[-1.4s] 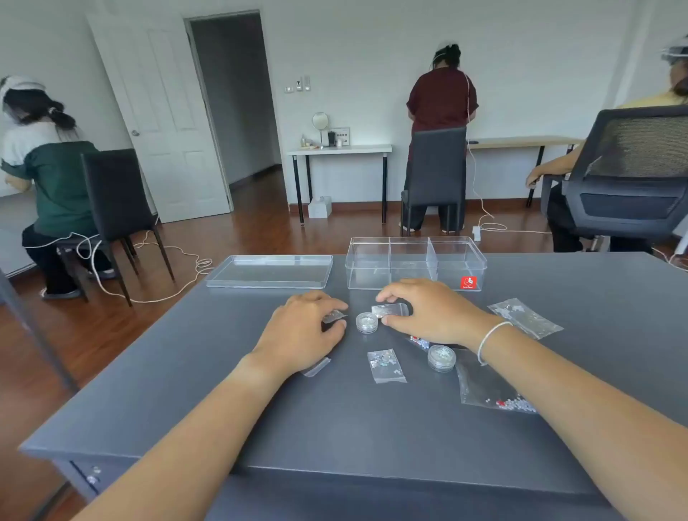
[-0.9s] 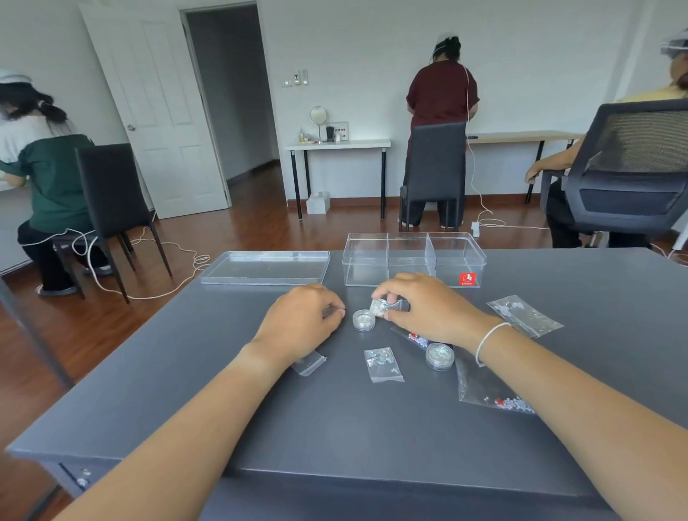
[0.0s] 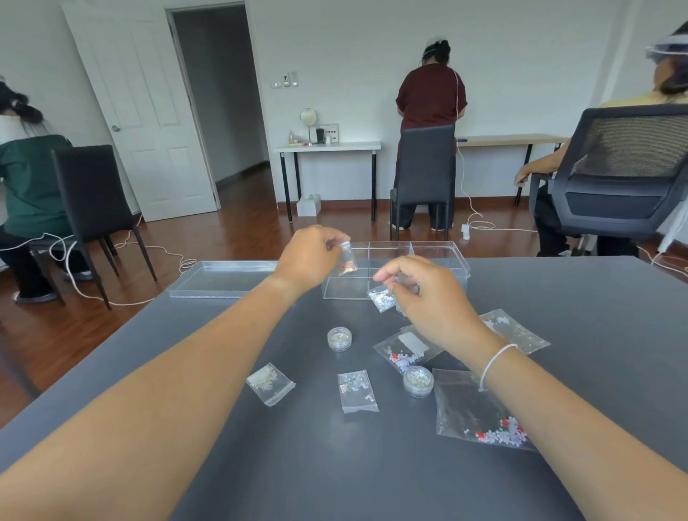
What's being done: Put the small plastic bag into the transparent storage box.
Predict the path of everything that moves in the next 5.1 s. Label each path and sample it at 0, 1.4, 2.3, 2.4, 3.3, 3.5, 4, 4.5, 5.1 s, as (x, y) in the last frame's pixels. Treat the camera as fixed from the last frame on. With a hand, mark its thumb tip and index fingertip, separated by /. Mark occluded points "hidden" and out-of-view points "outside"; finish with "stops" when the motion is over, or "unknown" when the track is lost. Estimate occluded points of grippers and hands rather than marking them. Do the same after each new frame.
small plastic bag of pale gold sequins: (347, 259) (339, 282) (339, 282) (339, 282) hidden hidden hidden hidden hidden
small plastic bag of silver sequins: (383, 298) (368, 278) (348, 257) (348, 260) (344, 285) stops
small plastic bag of pale glitter: (270, 384) (270, 384) (272, 381) (273, 380) (260, 380) (260, 374) (270, 352) (315, 269) (344, 262)
small plastic bag of bluish sequins: (357, 391) (357, 391) (357, 391) (357, 391) (357, 391) (357, 391) (351, 388) (366, 336) (367, 327)
left hand: (330, 246)/(346, 240) (284, 330)/(299, 324) (284, 381)/(293, 369) (284, 378)/(293, 368) (281, 374)/(281, 366) (282, 364)/(277, 357) (284, 336)/(279, 334) (318, 256)/(319, 253) (339, 253)/(342, 255)
right hand: (391, 281)/(374, 281) (388, 269)/(365, 244) (356, 237)/(339, 244) (355, 242)/(337, 248) (318, 333)/(311, 339) (319, 403)/(326, 387) (342, 411)/(357, 403) (366, 332)/(379, 337) (370, 321)/(381, 326)

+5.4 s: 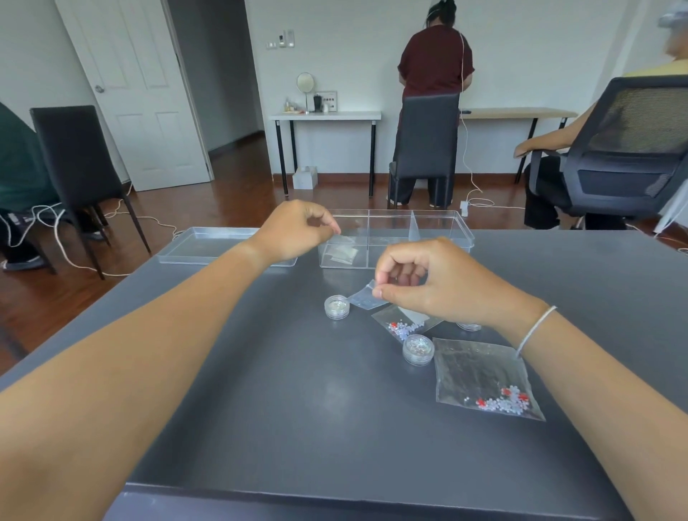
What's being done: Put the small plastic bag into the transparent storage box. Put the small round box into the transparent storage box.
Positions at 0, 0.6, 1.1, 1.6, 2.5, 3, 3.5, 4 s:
small plastic bag of bluish sequins: (368, 297) (369, 262) (343, 223) (342, 239) (338, 250) hidden hidden hidden
small round clear box: (337, 307) (337, 307) (337, 307) (339, 307) (338, 305) (334, 300) (356, 235) (384, 216)
small round clear box: (403, 274) (403, 274) (403, 274) (403, 274) (403, 274) (406, 274) (407, 277) (422, 244)
left hand: (330, 230)/(340, 236) (323, 283)/(333, 280) (338, 323)/(346, 296) (338, 320)/(347, 298) (345, 319)/(354, 296) (341, 311)/(350, 291) (363, 242)/(370, 222) (394, 219)/(396, 212)
right hand: (370, 290)/(379, 294) (373, 257)/(380, 261) (350, 208)/(347, 214) (353, 229)/(341, 243) (401, 248)/(388, 248) (402, 272)/(398, 266) (398, 277)/(404, 274) (414, 244)/(423, 242)

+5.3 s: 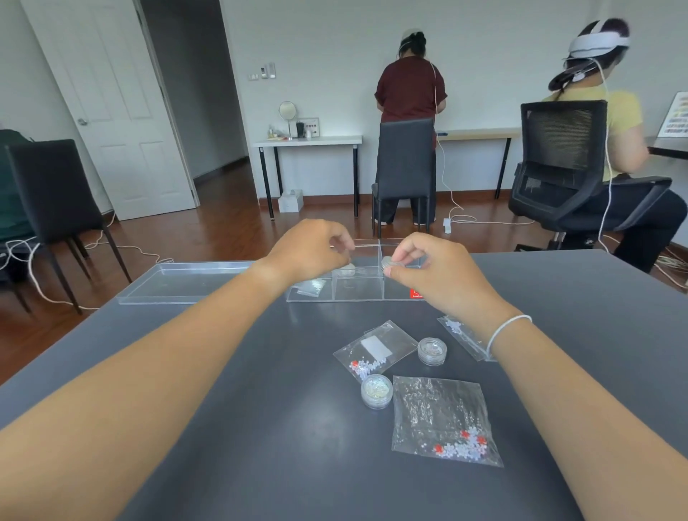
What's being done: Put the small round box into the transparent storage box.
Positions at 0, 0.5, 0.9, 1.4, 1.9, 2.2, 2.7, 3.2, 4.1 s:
small round clear box: (390, 264) (385, 254) (358, 255) (363, 268) stops
small round clear box: (376, 391) (376, 391) (379, 391) (373, 379) (370, 378) (365, 366) (358, 337) (341, 271) (347, 272)
small round clear box: (432, 351) (432, 351) (432, 351) (432, 351) (432, 351) (432, 351) (429, 349) (414, 320) (407, 312)
left hand: (347, 259)/(353, 253) (372, 354)/(383, 337) (385, 399)/(395, 373) (380, 388)/(388, 373) (375, 392)/(386, 375) (376, 382)/(384, 365) (364, 346)/(372, 329) (347, 276)/(355, 265) (349, 273)/(357, 272)
right hand: (381, 264)/(392, 265) (378, 257)/(386, 257) (355, 258)/(361, 257) (360, 269)/(369, 266) (370, 261)/(370, 267) (396, 323)/(403, 315) (416, 360)/(413, 343) (403, 328)/(400, 313) (396, 323)/(395, 300)

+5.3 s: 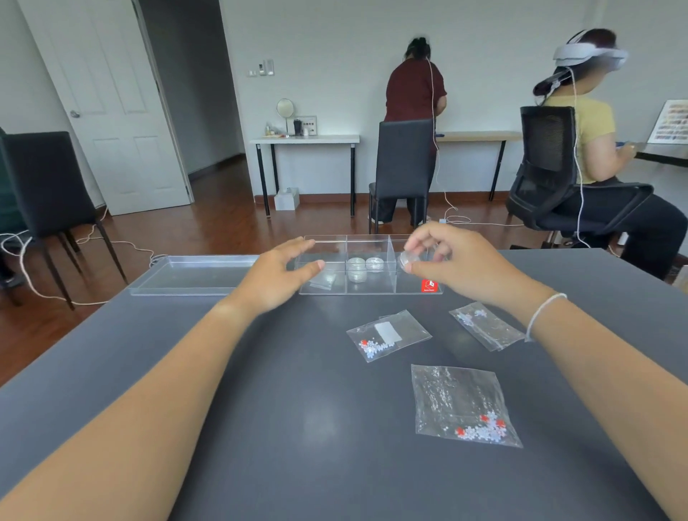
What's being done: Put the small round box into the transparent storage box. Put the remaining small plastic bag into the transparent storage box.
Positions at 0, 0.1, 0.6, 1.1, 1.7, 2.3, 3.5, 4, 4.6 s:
small round clear box: (409, 260) (398, 245) (374, 263) (377, 276) stops
narrow plastic bag of white beads: (487, 325) (487, 325) (487, 325) (487, 325) (487, 325) (484, 329) (461, 259) (422, 245) (413, 278)
white-labelled plastic bag of beads: (388, 335) (388, 335) (388, 335) (388, 335) (388, 335) (400, 335) (385, 284) (383, 279) (383, 271)
left hand: (323, 263)/(317, 239) (321, 265)/(316, 242) (319, 266)/(313, 242) (319, 267)/(314, 243) (365, 265)/(370, 243) (405, 332)/(399, 310) (372, 267)/(375, 263) (370, 265)/(372, 264) (368, 255)/(372, 258)
right hand: (400, 263)/(405, 252) (389, 247)/(395, 237) (370, 264)/(373, 258) (373, 255)/(378, 257) (478, 277)/(481, 278) (463, 315)/(469, 309) (469, 242)/(465, 228) (431, 228)/(424, 224) (434, 245)/(421, 244)

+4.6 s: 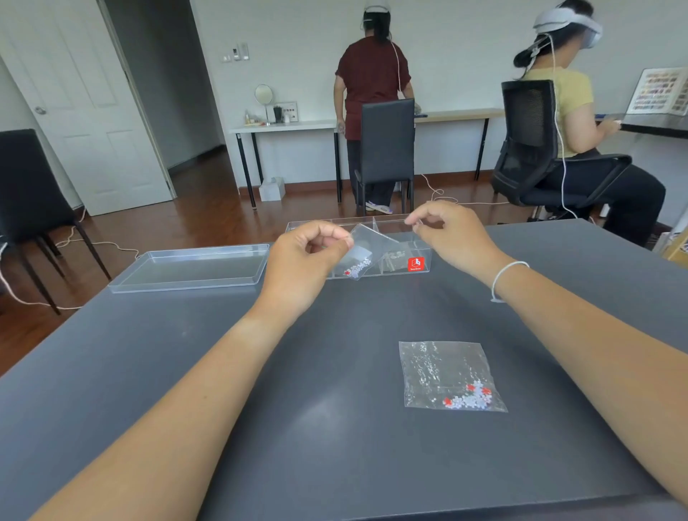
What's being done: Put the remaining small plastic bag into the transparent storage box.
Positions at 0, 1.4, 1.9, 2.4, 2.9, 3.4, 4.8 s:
white-labelled plastic bag of beads: (364, 251) (404, 208) (404, 245) (399, 255) (399, 255) (399, 255) hidden
larger plastic bag of red and white beads: (449, 376) (443, 384) (423, 377) (422, 298) (417, 203) (406, 228) (405, 241)
left hand: (350, 237)/(354, 239) (383, 193)/(388, 200) (373, 225)/(380, 236) (304, 230)/(299, 222) (304, 246)/(286, 229) (303, 247)/(287, 232) (167, 296)/(169, 276)
right hand: (417, 224)/(404, 223) (408, 352)/(417, 351) (409, 334)/(416, 332) (427, 261)/(427, 258) (434, 172)/(429, 170) (415, 201)/(403, 202) (241, 287)/(232, 279)

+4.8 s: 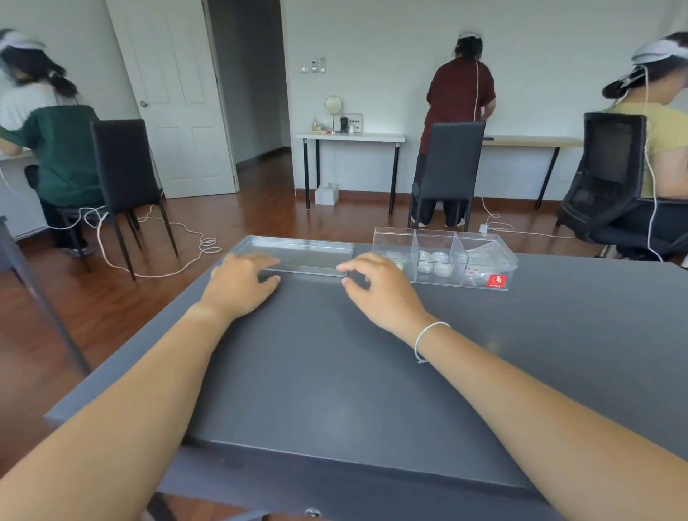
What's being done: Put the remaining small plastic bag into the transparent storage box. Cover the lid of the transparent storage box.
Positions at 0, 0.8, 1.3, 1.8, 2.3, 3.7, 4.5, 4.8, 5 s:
transparent rectangular lid: (292, 257) (286, 257) (322, 232) (428, 211) (457, 225) (441, 237) (440, 241) stops
left hand: (276, 274)/(277, 258) (234, 266)/(236, 242) (260, 227)/(254, 198) (347, 217)/(348, 204) (389, 223)/(388, 226) (386, 247)/(387, 218) (389, 250)/(372, 236) stops
right hand: (345, 276)/(335, 268) (341, 264)/(329, 270) (402, 229)/(394, 232) (540, 197)/(532, 174) (541, 227)/(546, 222) (506, 247)/(504, 225) (499, 256)/(508, 231) stops

